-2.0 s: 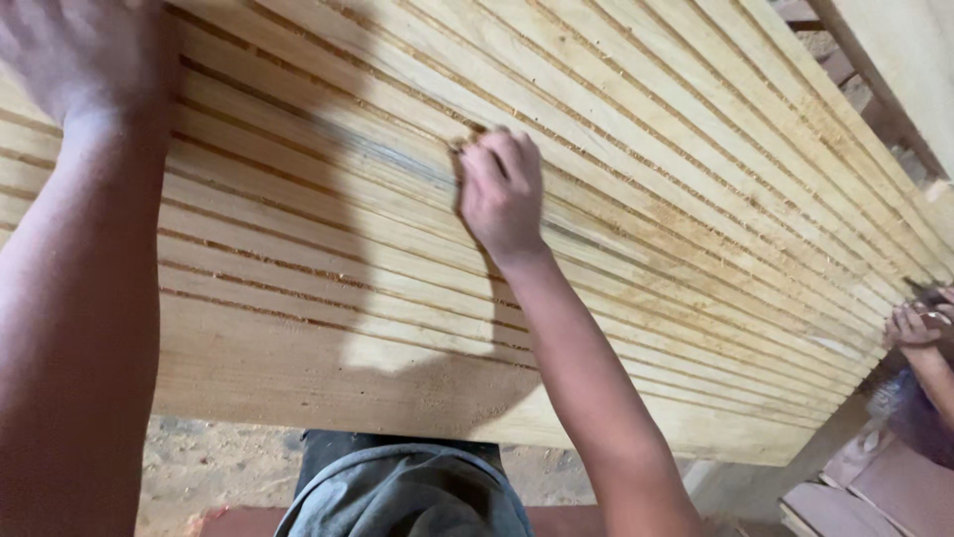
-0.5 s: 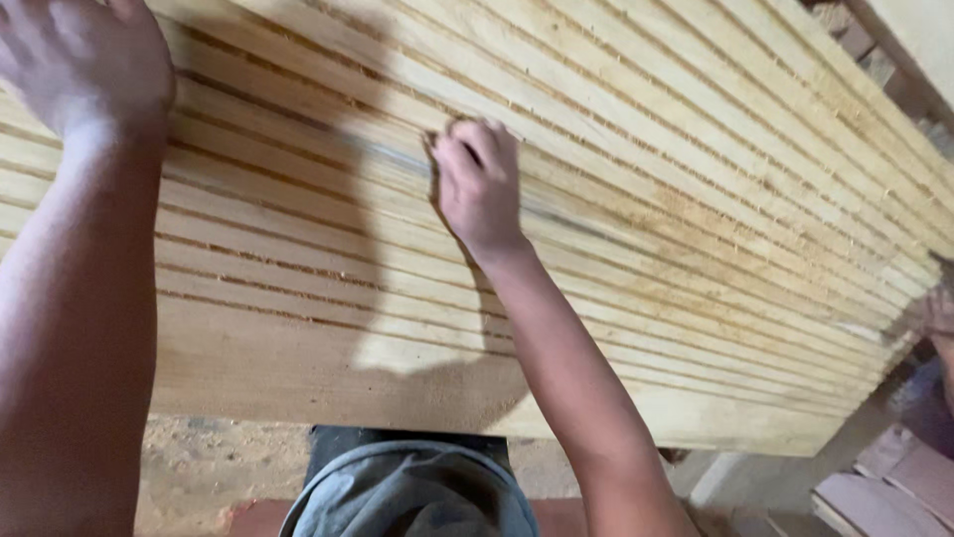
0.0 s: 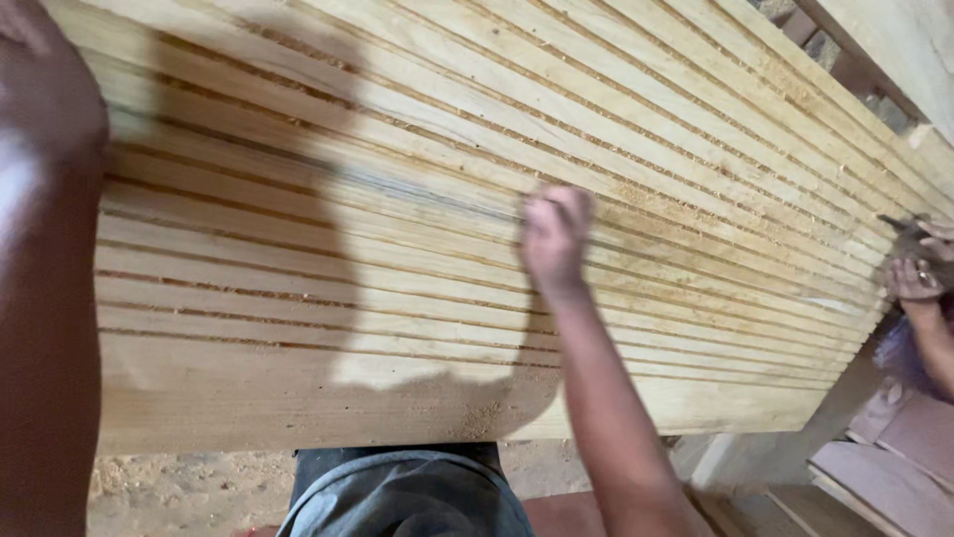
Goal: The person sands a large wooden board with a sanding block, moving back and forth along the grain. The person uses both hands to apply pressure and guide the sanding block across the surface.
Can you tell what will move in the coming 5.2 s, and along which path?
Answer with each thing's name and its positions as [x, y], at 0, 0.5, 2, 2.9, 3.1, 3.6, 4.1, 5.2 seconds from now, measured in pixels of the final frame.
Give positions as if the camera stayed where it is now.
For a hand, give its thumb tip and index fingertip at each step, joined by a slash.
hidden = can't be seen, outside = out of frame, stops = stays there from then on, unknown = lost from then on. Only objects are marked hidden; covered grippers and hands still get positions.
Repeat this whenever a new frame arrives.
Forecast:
small folded strip of dark sandpaper: [537, 207] [689, 223] [509, 154] [379, 114] [453, 152] [414, 140] [411, 150] [473, 170]
right hand: [529, 194]/[533, 206] [682, 216]/[679, 222] [483, 148]/[490, 156] [377, 126]/[381, 132] [418, 142]/[426, 152] [383, 132]/[387, 136] [380, 136]/[380, 144] [460, 183]/[461, 179]

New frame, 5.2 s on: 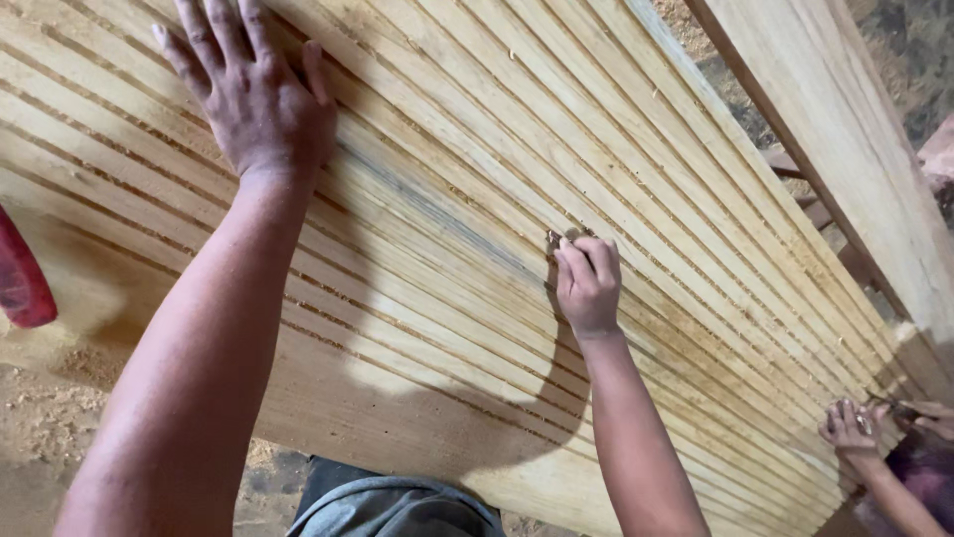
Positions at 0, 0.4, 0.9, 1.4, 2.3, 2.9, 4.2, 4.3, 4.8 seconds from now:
small folded strip of dark sandpaper: [565, 243] [486, 176] [466, 155] [461, 150] [452, 149] [534, 198] stops
left hand: [313, 43]/outside [314, 37]/outside [318, 46]/outside [323, 47]/outside [318, 43]/outside [337, 58]/outside [546, 191]/[561, 182] stops
right hand: [558, 251]/[562, 248] [498, 197]/[496, 199] [475, 177]/[476, 186] [469, 172]/[469, 177] [456, 145]/[454, 160] [616, 232]/[650, 222] [625, 255]/[647, 251] [626, 258]/[647, 253] [620, 248]/[644, 245]

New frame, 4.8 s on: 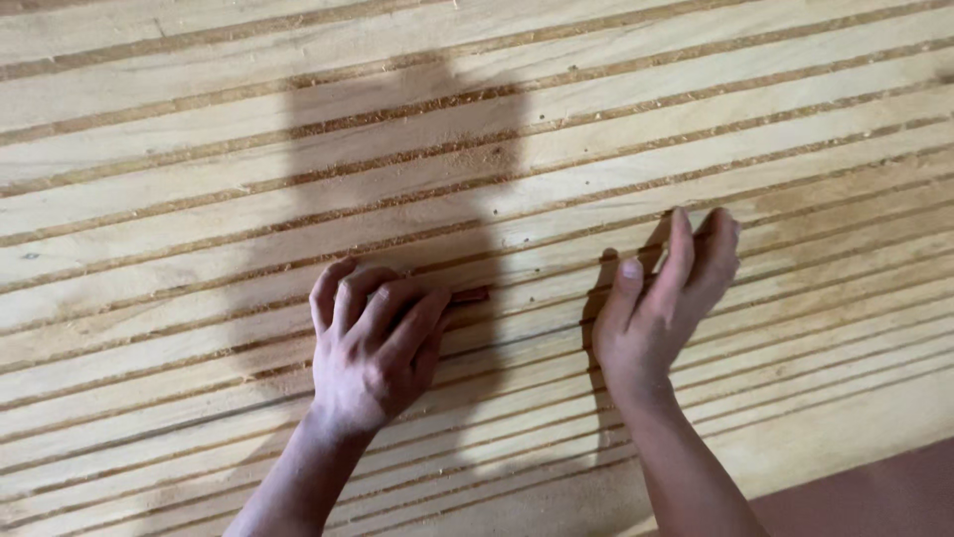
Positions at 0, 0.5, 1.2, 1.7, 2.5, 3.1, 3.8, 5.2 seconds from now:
small folded strip of dark sandpaper: [450, 298] [295, 369] [288, 354] [264, 371] [256, 381] [312, 357] [268, 377] [185, 402]
left hand: [447, 316]/[449, 293] [296, 394]/[286, 389] [288, 384]/[295, 385] [258, 397]/[267, 391] [267, 403]/[273, 399] [305, 383]/[321, 380] [302, 393]/[316, 391] [220, 420]/[239, 401]
right hand: [635, 255]/[683, 210] [622, 260]/[682, 225] [622, 255]/[675, 223] [625, 257]/[678, 225] [629, 258]/[685, 224] [630, 261]/[683, 232] [622, 262]/[684, 229] [630, 266]/[688, 236]

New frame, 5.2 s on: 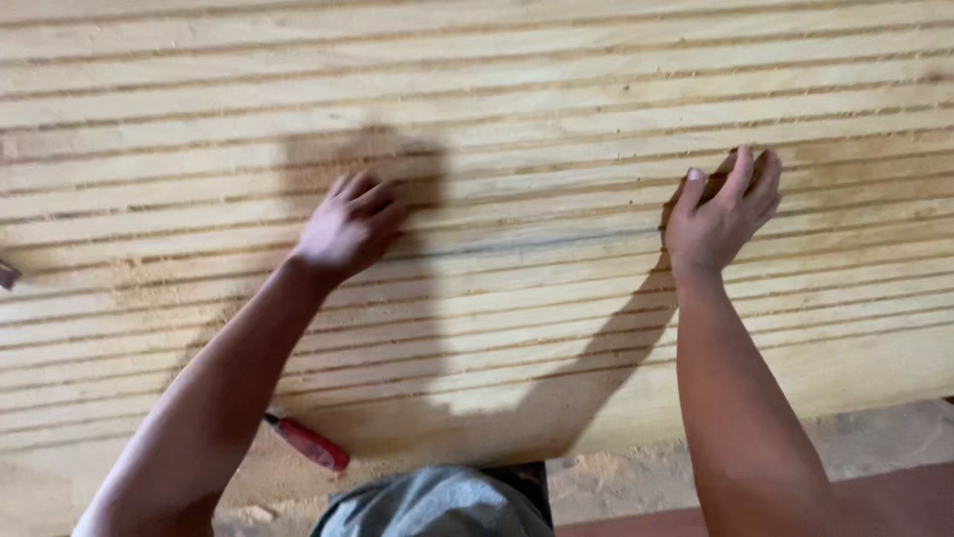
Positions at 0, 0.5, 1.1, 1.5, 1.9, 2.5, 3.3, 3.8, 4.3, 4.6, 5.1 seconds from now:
small folded strip of dark sandpaper: [382, 204] [464, 193] [467, 199] [508, 191] [479, 200] [665, 172] [571, 210] [663, 202] [671, 202] [661, 193] [659, 201]
left hand: [402, 221]/[421, 207] [480, 205]/[489, 202] [472, 209]/[481, 207] [502, 207]/[511, 205] [486, 216]/[494, 205] [659, 197]/[677, 185] [414, 205]/[365, 185] [356, 243]/[297, 228] [364, 245]/[305, 224] stops
right hand: [696, 175]/[743, 150] [700, 173]/[751, 149] [697, 168]/[751, 143] [699, 167]/[750, 143] [703, 168]/[757, 144] [706, 171]/[757, 147] [647, 202]/[691, 175] [637, 194]/[647, 199] [650, 196]/[656, 201] [655, 200]/[661, 199] [643, 196]/[648, 207]

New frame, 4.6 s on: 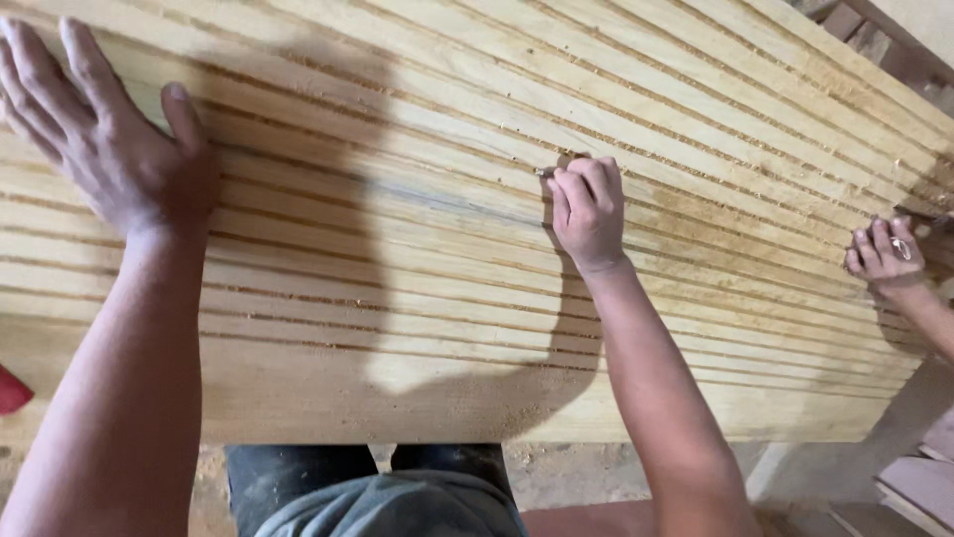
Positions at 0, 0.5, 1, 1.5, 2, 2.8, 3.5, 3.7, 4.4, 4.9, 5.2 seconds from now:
small folded strip of dark sandpaper: [559, 173] [558, 178] [535, 164] [498, 148] [512, 158] [503, 163] [465, 168] [292, 119] [176, 117] [162, 114] [229, 133]
left hand: [170, 114]/[63, 32] [169, 123]/[61, 37] [170, 129]/[69, 54] [172, 122]/[69, 47] [173, 117]/[74, 50] [170, 116]/[70, 42] [173, 119]/[73, 60] [180, 128]/[67, 64] [67, 122]/outside [61, 125]/outside [56, 125]/outside
right hand: [550, 181]/[556, 180] [542, 171]/[546, 182] [513, 161]/[532, 179] [497, 156]/[507, 168] [501, 163]/[514, 177] [504, 162]/[510, 172] [453, 166]/[461, 176] [301, 118]/[310, 129] [225, 130]/[216, 125] [209, 121]/[206, 119] [241, 129]/[240, 133]

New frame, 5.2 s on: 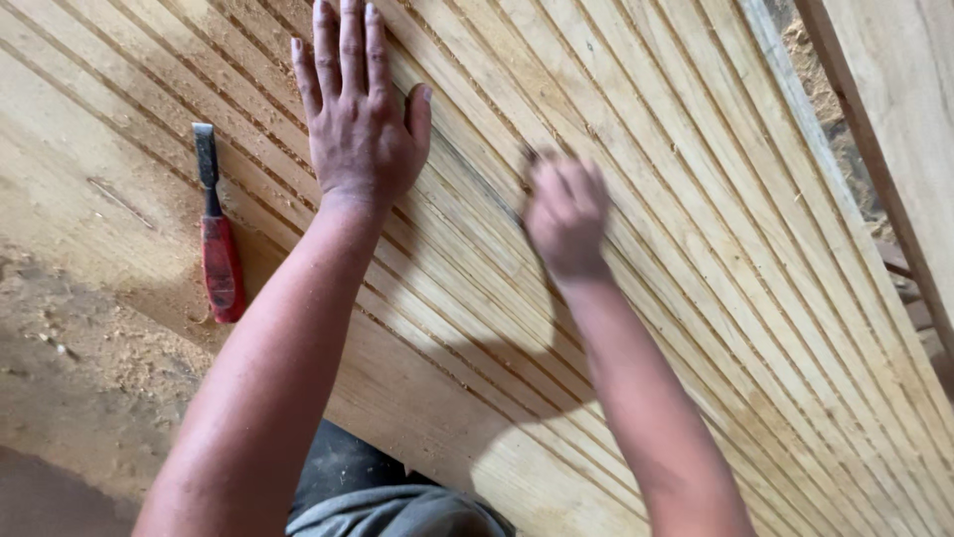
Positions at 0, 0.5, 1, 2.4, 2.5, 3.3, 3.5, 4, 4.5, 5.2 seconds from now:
small folded strip of dark sandpaper: [538, 163] [530, 159] [514, 143] [473, 107] [453, 91] [429, 40] [508, 146] [517, 159] [486, 122] [572, 181]
left hand: [419, 83]/[364, 9] [415, 90]/[368, 17] [415, 94]/[371, 21] [405, 114]/[369, 46] [404, 116]/[368, 47] [365, 66]/[339, 12] [366, 59]/[335, 5] [364, 58]/[334, 0] [363, 57]/outside [373, 51]/outside
right hand: [542, 162]/[537, 164] [529, 160]/[527, 156] [521, 134]/[509, 135] [471, 118]/[470, 109] [452, 95]/[452, 87] [445, 65]/[444, 57] [509, 147]/[508, 147] [518, 156]/[517, 150] [499, 134]/[494, 124] [571, 172]/[568, 172]

